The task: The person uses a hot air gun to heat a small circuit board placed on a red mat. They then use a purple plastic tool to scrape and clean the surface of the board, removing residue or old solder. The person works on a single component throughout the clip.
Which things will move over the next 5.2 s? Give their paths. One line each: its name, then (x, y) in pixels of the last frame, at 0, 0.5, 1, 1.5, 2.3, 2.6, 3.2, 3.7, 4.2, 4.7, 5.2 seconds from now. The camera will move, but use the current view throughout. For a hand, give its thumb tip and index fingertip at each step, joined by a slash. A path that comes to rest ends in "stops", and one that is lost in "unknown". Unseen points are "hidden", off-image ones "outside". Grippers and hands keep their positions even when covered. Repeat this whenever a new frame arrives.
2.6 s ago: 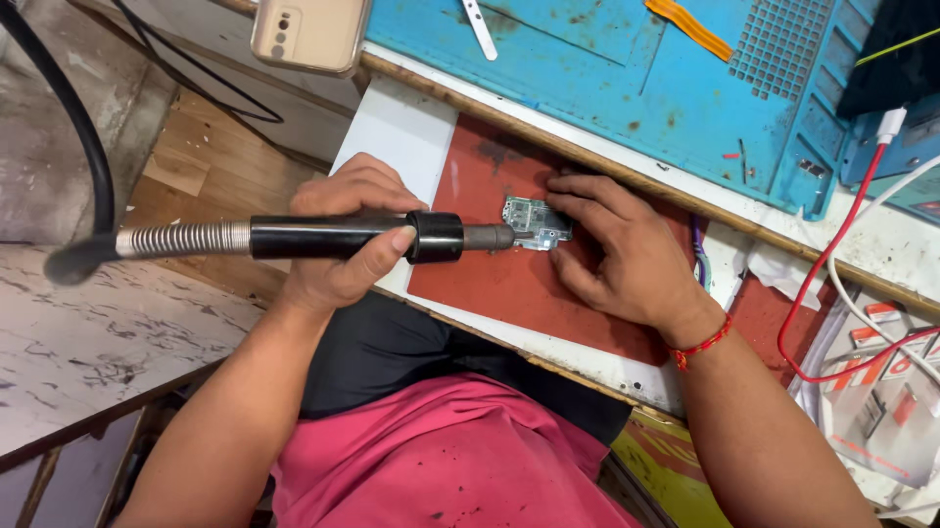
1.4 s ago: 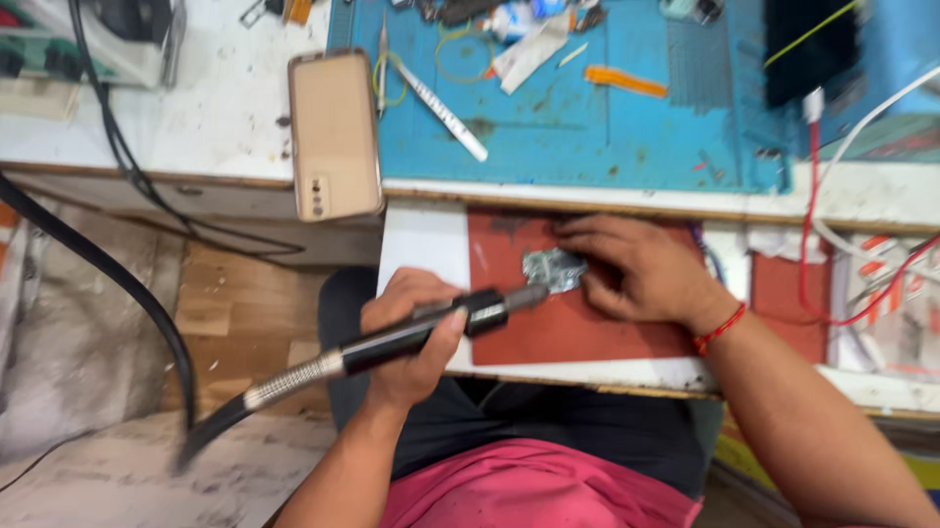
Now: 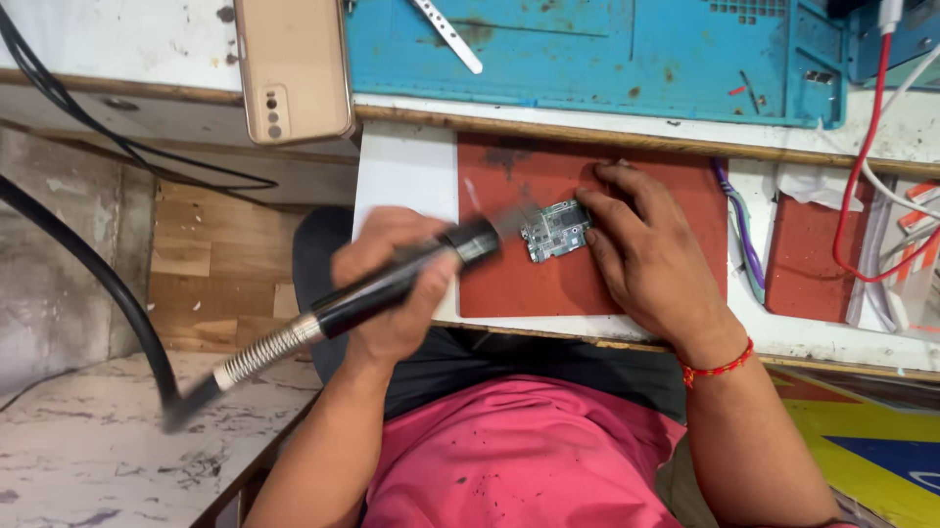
black hot air gun: (385, 287) (395, 294) (401, 295) (402, 294) (374, 288) (375, 268) (403, 288) (406, 287) (395, 285) (375, 280) (381, 273)
small green circuit board: (557, 230) (551, 225) (554, 215) (551, 216) (553, 212) (552, 215) (547, 218) (548, 221) (549, 216) (562, 212) (564, 211)
left hand: (452, 261)/(437, 242) (466, 278)/(455, 249) (470, 283)/(461, 249) (474, 277)/(462, 246) (437, 252)/(424, 234) (438, 238)/(423, 215) (473, 277)/(462, 245) (477, 288)/(468, 251) (468, 276)/(456, 242) (440, 250)/(426, 227) (447, 248)/(435, 225)
right hand: (590, 235)/(583, 191) (587, 232)/(583, 190) (589, 227)/(587, 183) (587, 228)/(582, 180) (592, 217)/(589, 173) (589, 223)/(584, 177) (584, 229)/(580, 186) (584, 238)/(575, 187) (583, 230)/(585, 183) (597, 220)/(598, 177) (599, 220)/(598, 176)

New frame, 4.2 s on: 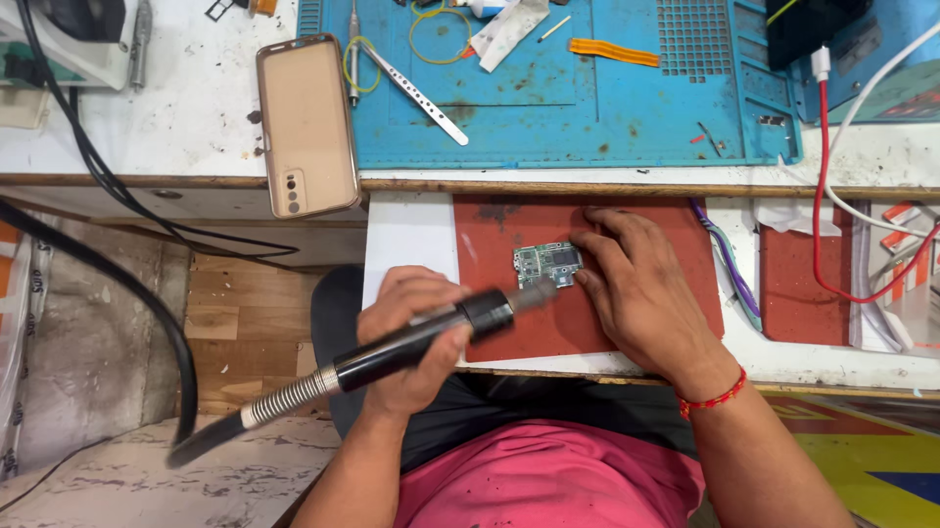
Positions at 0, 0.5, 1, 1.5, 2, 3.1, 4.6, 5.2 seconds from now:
left hand: (471, 330)/(459, 299) (445, 307)/(431, 287) (451, 305)/(439, 284) (462, 310)/(449, 286) (467, 317)/(455, 296) (472, 324)/(456, 304) (477, 316)/(462, 295) (459, 315)/(447, 296)

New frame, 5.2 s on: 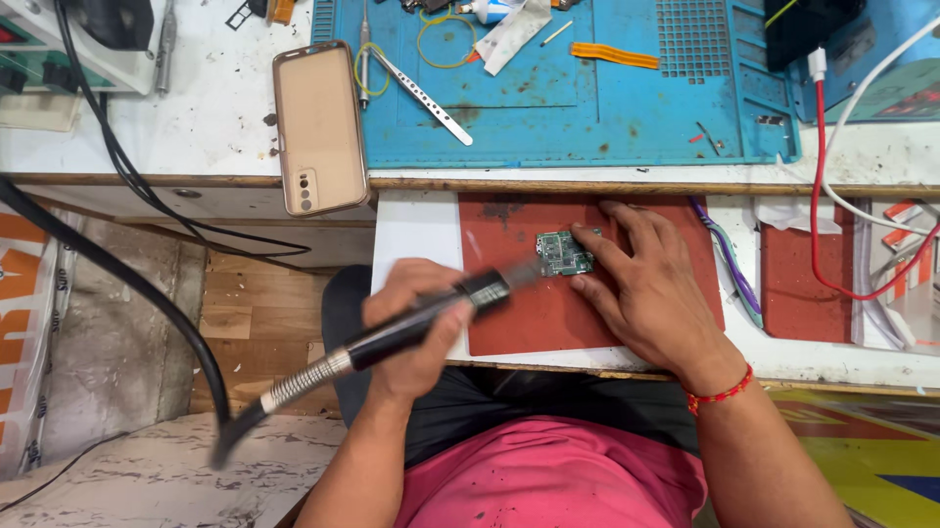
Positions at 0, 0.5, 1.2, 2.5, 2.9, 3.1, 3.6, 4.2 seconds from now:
black hot air gun: (411, 323) (417, 341) (413, 346) (416, 344) (415, 337) (416, 324) (427, 329) (425, 322)
small green circuit board: (567, 251) (557, 257) (557, 266) (561, 268) (558, 257) (555, 266) (551, 265) (556, 273)
left hand: (469, 307)/(458, 290) (477, 327)/(467, 305) (473, 325)/(463, 301) (477, 328)/(467, 304) (470, 316)/(460, 296) (471, 302)/(459, 278) (485, 318)/(472, 292) (484, 307)/(468, 275)
right hand: (579, 283)/(580, 231) (573, 285)/(557, 235) (575, 296)/(553, 245) (595, 300)/(582, 240) (590, 272)/(594, 230) (588, 273)/(589, 237) (586, 275)/(580, 237) (585, 280)/(578, 242)

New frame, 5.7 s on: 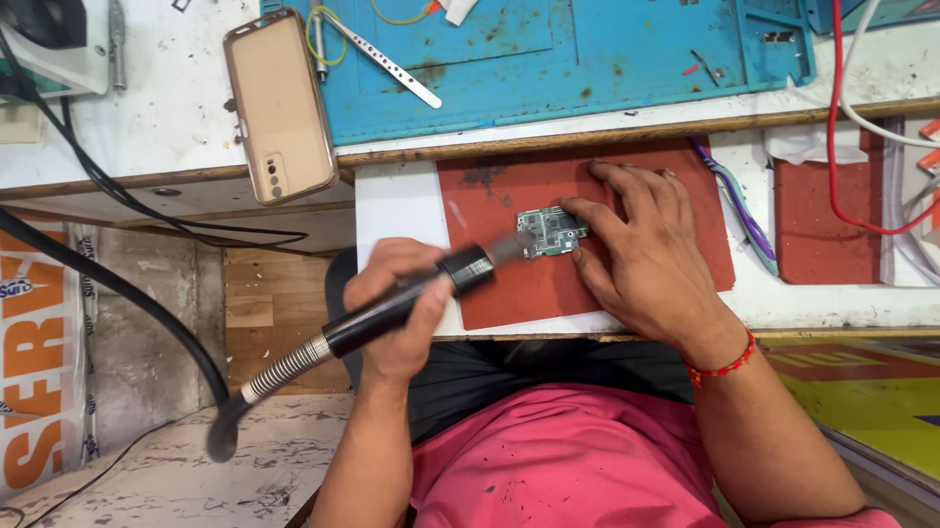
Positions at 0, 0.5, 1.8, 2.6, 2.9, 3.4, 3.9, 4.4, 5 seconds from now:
black hot air gun: (391, 308) (399, 313) (385, 306) (394, 310) (404, 323) (397, 324) (378, 312) (379, 305) (393, 322)
left hand: (447, 284)/(437, 264) (461, 297)/(449, 273) (438, 274)/(423, 250) (453, 285)/(440, 265) (470, 308)/(457, 275) (457, 310)/(449, 278) (431, 276)/(417, 257) (428, 273)/(414, 249) (458, 305)/(445, 275)
right hand: (579, 253)/(568, 203) (579, 262)/(558, 214) (580, 241)/(577, 198) (569, 248)/(576, 208) (573, 245)/(573, 203) (576, 240)/(583, 174) (573, 252)/(573, 187) (584, 248)/(571, 191) (583, 256)/(562, 206)

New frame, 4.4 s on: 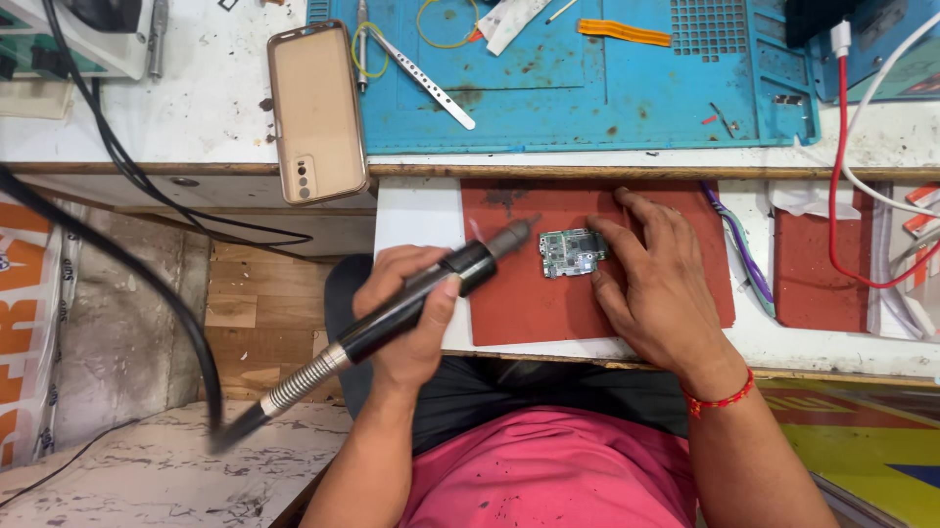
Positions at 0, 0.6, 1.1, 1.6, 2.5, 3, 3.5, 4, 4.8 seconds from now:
black hot air gun: (402, 309) (418, 327) (426, 330) (435, 330) (440, 330) (425, 328) (429, 328) (429, 330) (400, 319)
small green circuit board: (571, 252) (565, 259) (559, 265) (559, 267) (556, 267) (557, 271) (557, 267) (561, 266) (572, 251)
left hand: (455, 282)/(441, 258) (484, 316)/(473, 286) (488, 321)/(484, 291) (494, 322)/(487, 289) (500, 325)/(490, 292) (490, 323)/(484, 295) (491, 315)/(482, 285) (491, 315)/(479, 288) (452, 287)/(439, 265)
right hand: (600, 273)/(594, 218) (599, 281)/(584, 232) (601, 274)/(592, 234) (596, 275)/(584, 236) (594, 279)/(582, 241) (594, 277)/(582, 241) (595, 277)/(588, 238) (596, 280)/(593, 238) (599, 274)/(592, 222)

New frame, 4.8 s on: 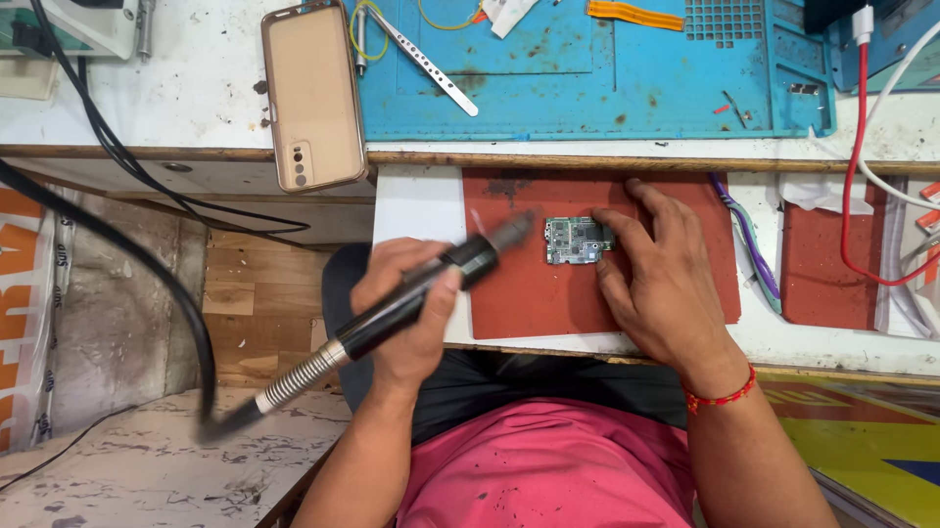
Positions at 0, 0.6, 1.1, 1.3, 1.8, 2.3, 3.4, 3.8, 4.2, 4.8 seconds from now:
black hot air gun: (401, 307) (412, 315) (415, 314) (413, 310) (425, 319) (433, 321) (390, 304) (442, 348) (400, 293) (78, 8)
small green circuit board: (577, 239) (572, 246) (569, 250) (567, 251) (562, 254) (558, 258) (569, 246) stops
left hand: (455, 275)/(441, 252) (473, 296)/(461, 277) (483, 301)/(473, 276) (473, 292)/(461, 266) (490, 311)/(481, 280) (497, 316)/(488, 284) (441, 275)/(431, 252) (515, 334)/(497, 297) (320, 316)/(337, 290) (42, 37)/(104, 28)
right hand: (604, 264)/(599, 210) (609, 269)/(588, 219) (606, 270)/(582, 224) (598, 271)/(591, 216) (602, 267)/(591, 219) (600, 266)/(589, 229) (607, 262)/(606, 222) (522, 360)/(519, 282) (541, 300)/(565, 226) (583, 322)/(609, 274)

